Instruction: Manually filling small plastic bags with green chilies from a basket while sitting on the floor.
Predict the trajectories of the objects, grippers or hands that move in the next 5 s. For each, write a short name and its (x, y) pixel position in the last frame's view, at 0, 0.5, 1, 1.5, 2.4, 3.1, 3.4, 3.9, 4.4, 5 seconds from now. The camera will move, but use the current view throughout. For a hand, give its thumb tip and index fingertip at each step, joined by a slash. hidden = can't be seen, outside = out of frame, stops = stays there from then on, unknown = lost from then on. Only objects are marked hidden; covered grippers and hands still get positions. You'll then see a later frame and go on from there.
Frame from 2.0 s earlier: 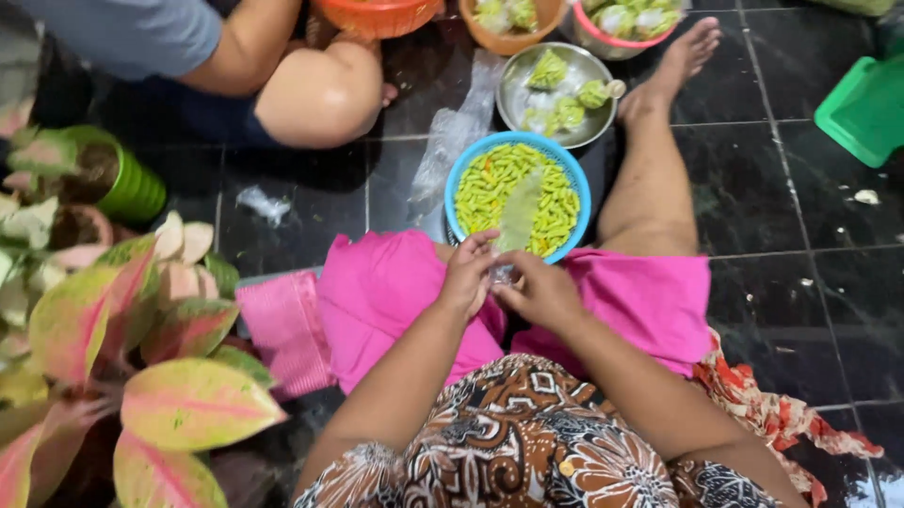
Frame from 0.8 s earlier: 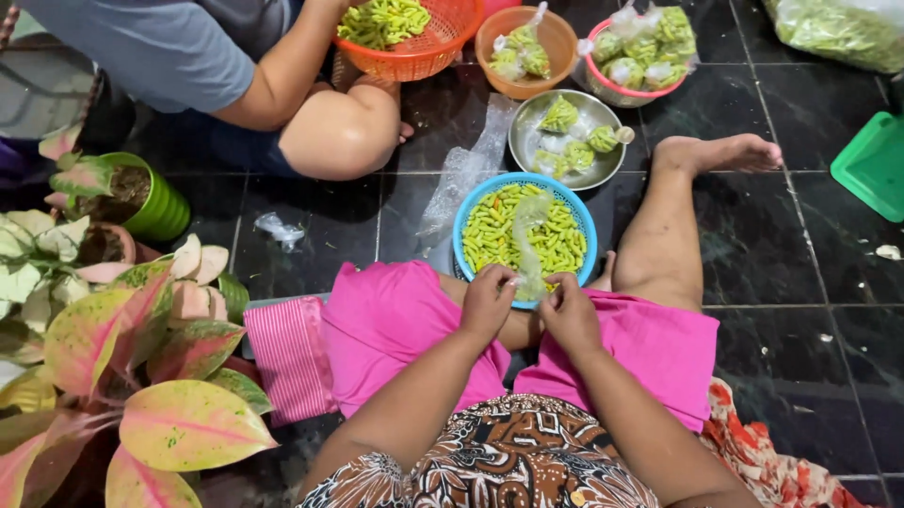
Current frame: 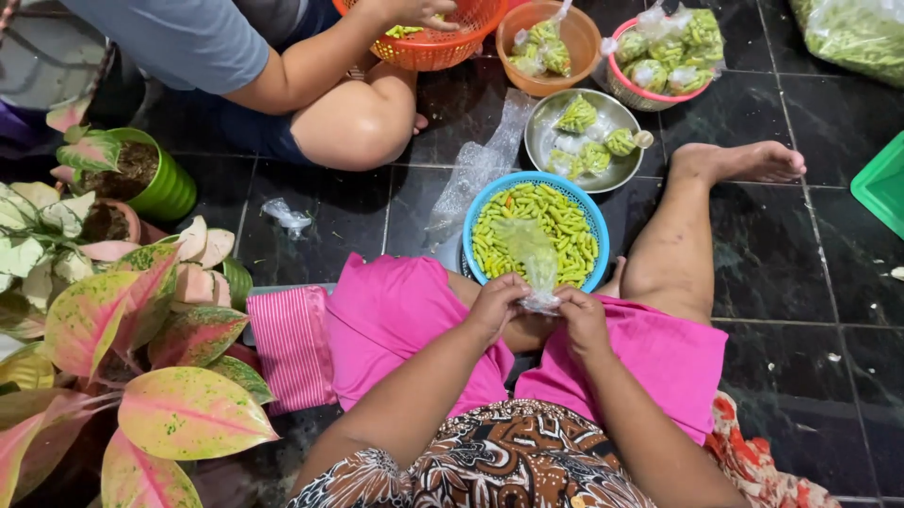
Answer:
small clear plastic bag: (533, 264) (535, 278) (538, 279) (520, 257) (525, 260) (551, 265) (544, 259) (567, 261) (503, 197) (486, 195)
left hand: (529, 288)/(526, 292) (537, 291)/(534, 294) (533, 298)/(535, 303) (525, 286)/(519, 288) (518, 304)/(530, 262) (511, 294)/(523, 262) (526, 288)/(530, 279) (564, 311)/(591, 223) (540, 218)/(507, 168) (521, 208)/(488, 164)
right hand: (555, 306)/(550, 306) (587, 306)/(577, 304) (574, 288)/(572, 300) (555, 301)/(570, 268) (545, 294)/(555, 305) (544, 301)/(557, 309) (548, 304)/(559, 294) (582, 235)/(581, 225) (495, 267)/(506, 232) (497, 259)/(517, 252)

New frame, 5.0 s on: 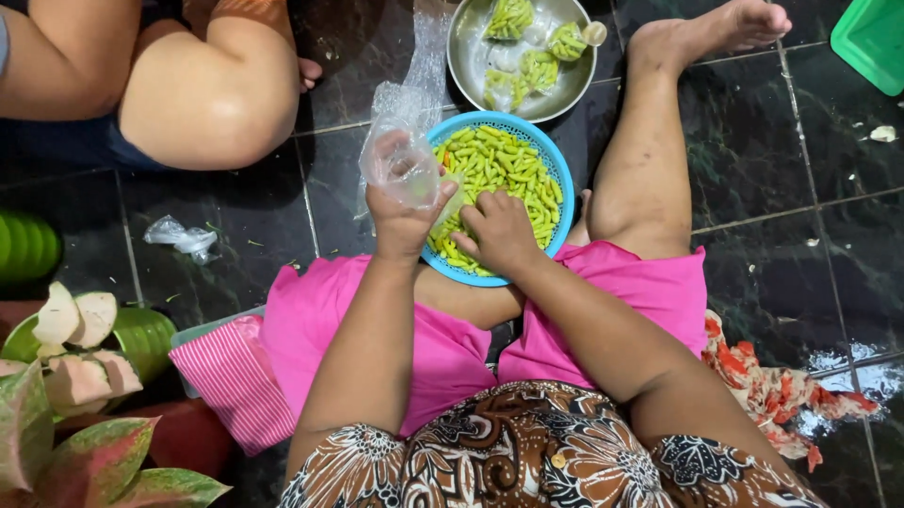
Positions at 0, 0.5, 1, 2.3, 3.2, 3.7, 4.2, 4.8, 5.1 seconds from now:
small clear plastic bag: (412, 176) (420, 182) (478, 192) (445, 183) (404, 188) (409, 187) (446, 184) (505, 218) (510, 209)
handful of green chilies: hidden hidden hidden hidden hidden hidden (520, 190) (548, 174) (564, 159)
left hand: (461, 182)/(405, 133) (462, 187)/(413, 146) (501, 211)/(481, 169) (481, 188)/(442, 154) (440, 188)/(390, 155) (448, 188)/(400, 154) (485, 201)/(447, 160) (530, 233)/(512, 191) (536, 237)/(512, 185)
right hand: (449, 235)/(470, 219) (469, 203)/(481, 201) (586, 130)/(566, 142) (534, 159)/(522, 151) (448, 228)/(465, 209) (453, 219)/(472, 208) (528, 148)/(513, 163) (569, 118)/(561, 134) (584, 107)/(570, 124)

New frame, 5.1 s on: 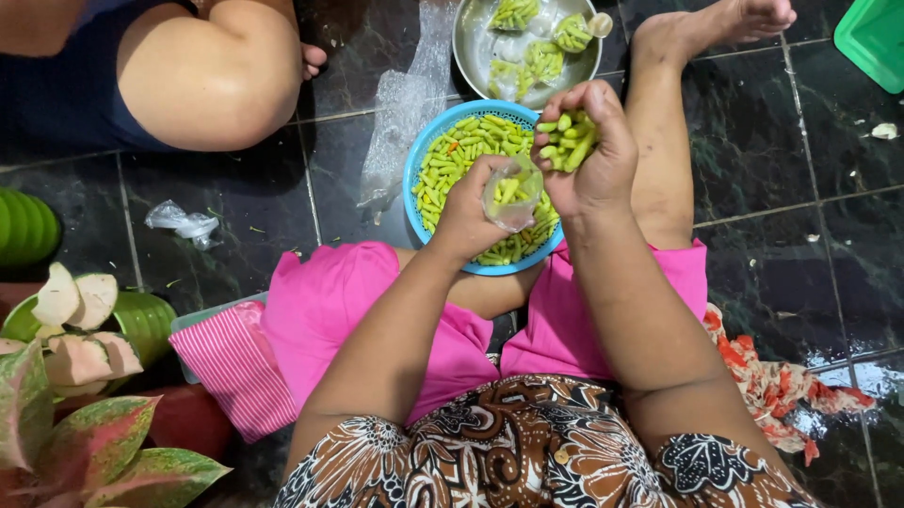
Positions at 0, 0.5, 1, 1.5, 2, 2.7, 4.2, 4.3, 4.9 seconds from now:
small clear plastic bag: (513, 195) (516, 199) (514, 193) (511, 190) (460, 161) (539, 175) (462, 174) (468, 162) (487, 173)
handful of green chilies: (568, 141) (559, 152) (547, 154) hidden hidden hidden hidden hidden hidden
left hand: (538, 222)/(514, 170) (542, 225)/(521, 166) (541, 224)/(516, 161) (538, 218)/(509, 152) (494, 172)/(445, 121) (545, 243)/(523, 156) (443, 151)/(436, 153) (446, 148)/(439, 154) (469, 172)/(475, 159)
right hand: (590, 87)/(575, 106) (584, 99)/(573, 112) (564, 109)/(555, 110) (552, 126)/(539, 132) (499, 191)/(492, 171) (526, 146)/(514, 157) (483, 227)/(477, 232) (472, 232)/(465, 241) (469, 213)/(476, 190)

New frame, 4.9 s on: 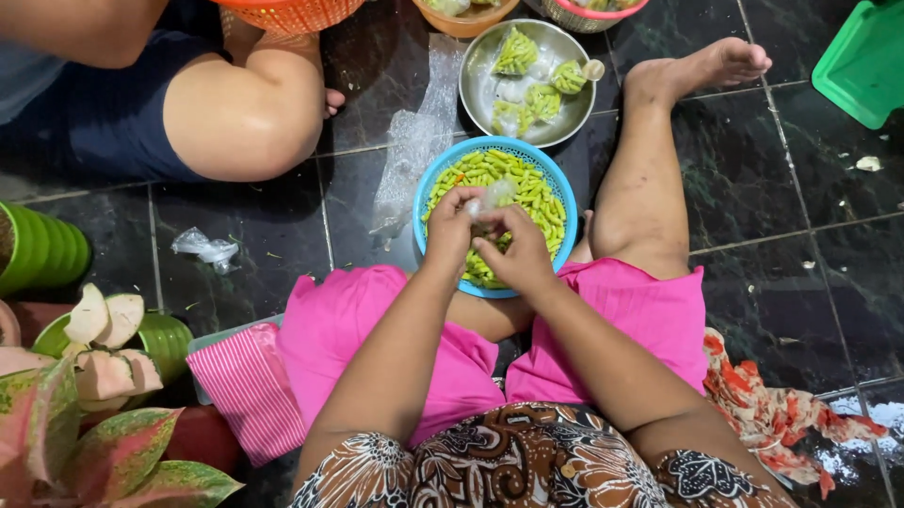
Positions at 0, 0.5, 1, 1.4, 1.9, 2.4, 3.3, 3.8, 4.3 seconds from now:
small clear plastic bag: (492, 203) (505, 201) (509, 223) (502, 225) (498, 230) (510, 221) (538, 77) stops
stack of flat clear plastic bags: (403, 164) (403, 164) (403, 164) (403, 164) (403, 164) (403, 164) (408, 147) (396, 146) (409, 154)
left hand: (475, 202)/(480, 191) (500, 210)/(495, 207) (510, 223)/(512, 229) (499, 212)/(502, 221) (497, 214)/(500, 226) (488, 202)/(488, 208) (411, 156)/(401, 168) (395, 184)/(387, 183) (395, 192)/(393, 192)
right hand: (475, 241)/(481, 219) (508, 208)/(514, 212) (514, 227)/(510, 230) (506, 226)/(509, 210) (497, 230)/(499, 227) (531, 188)/(533, 188) (506, 243)/(506, 216) (472, 412)/(475, 414) (662, 235)/(644, 254)

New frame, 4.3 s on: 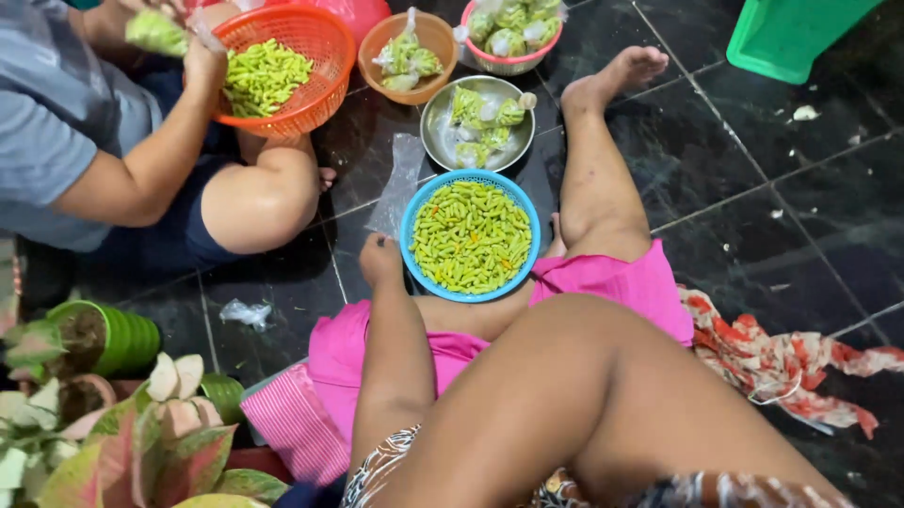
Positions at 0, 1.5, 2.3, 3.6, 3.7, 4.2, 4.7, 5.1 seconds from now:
small clear plastic bag: (397, 186) (484, 246) (490, 244) (497, 273) (499, 278) (485, 282) (510, 263) (502, 267)
stack of flat clear plastic bags: (390, 206) (375, 251) stops
left hand: (388, 240)/(387, 241) (460, 310)/(452, 306) (498, 313)/(487, 321) (488, 305)/(497, 310) (483, 300)/(491, 300) (527, 314)/(510, 298) (494, 317)/(486, 277) (487, 301)/(489, 293)
right hand: (595, 218)/(590, 238) (518, 237)/(526, 225) (504, 326)/(510, 311) (540, 291)/(522, 299) (535, 287)/(518, 279) (532, 287)/(533, 284) (521, 298)/(523, 294) (515, 308)/(518, 284)

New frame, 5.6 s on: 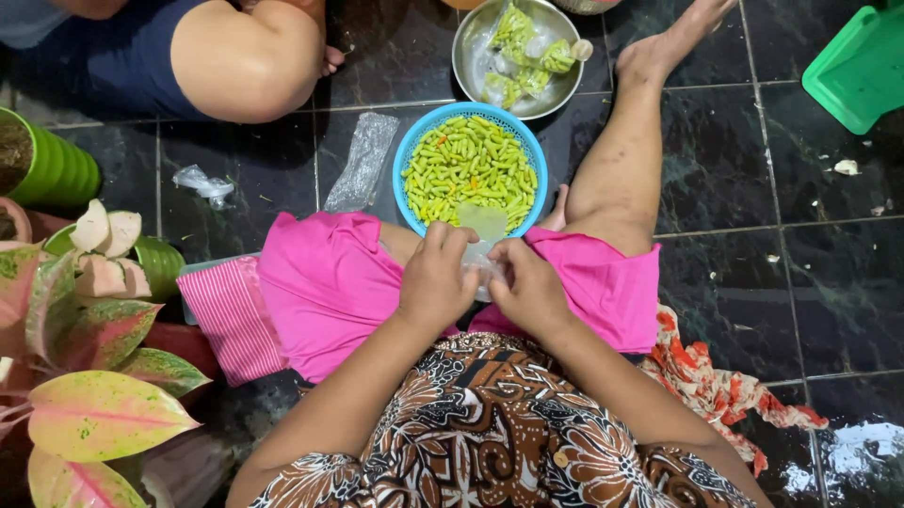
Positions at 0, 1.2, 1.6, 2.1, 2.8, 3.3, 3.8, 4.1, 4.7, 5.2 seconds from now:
small clear plastic bag: (482, 240) (425, 130) (432, 128) (430, 126) (421, 120) (422, 120) (424, 122) (441, 131) (466, 153) (465, 154)
handful of green chilies: hidden hidden hidden hidden hidden hidden hidden (500, 188) (518, 111) (486, 124)
left hand: (465, 271)/(472, 241) (460, 137)/(407, 95) (464, 138)/(424, 103) (460, 137)/(426, 97) (456, 137)/(411, 86) (457, 137)/(415, 87) (460, 141)/(421, 91) (466, 150)/(435, 100) (484, 178)/(469, 128) (486, 176)/(471, 126)
right hand: (492, 278)/(493, 254) (452, 223)/(468, 178) (447, 239)/(465, 194) (446, 232)/(467, 202) (445, 233)/(462, 204) (446, 231)/(468, 214) (455, 205)/(473, 195) (510, 152)/(495, 167) (553, 67)/(522, 76) (514, 86)/(505, 101)

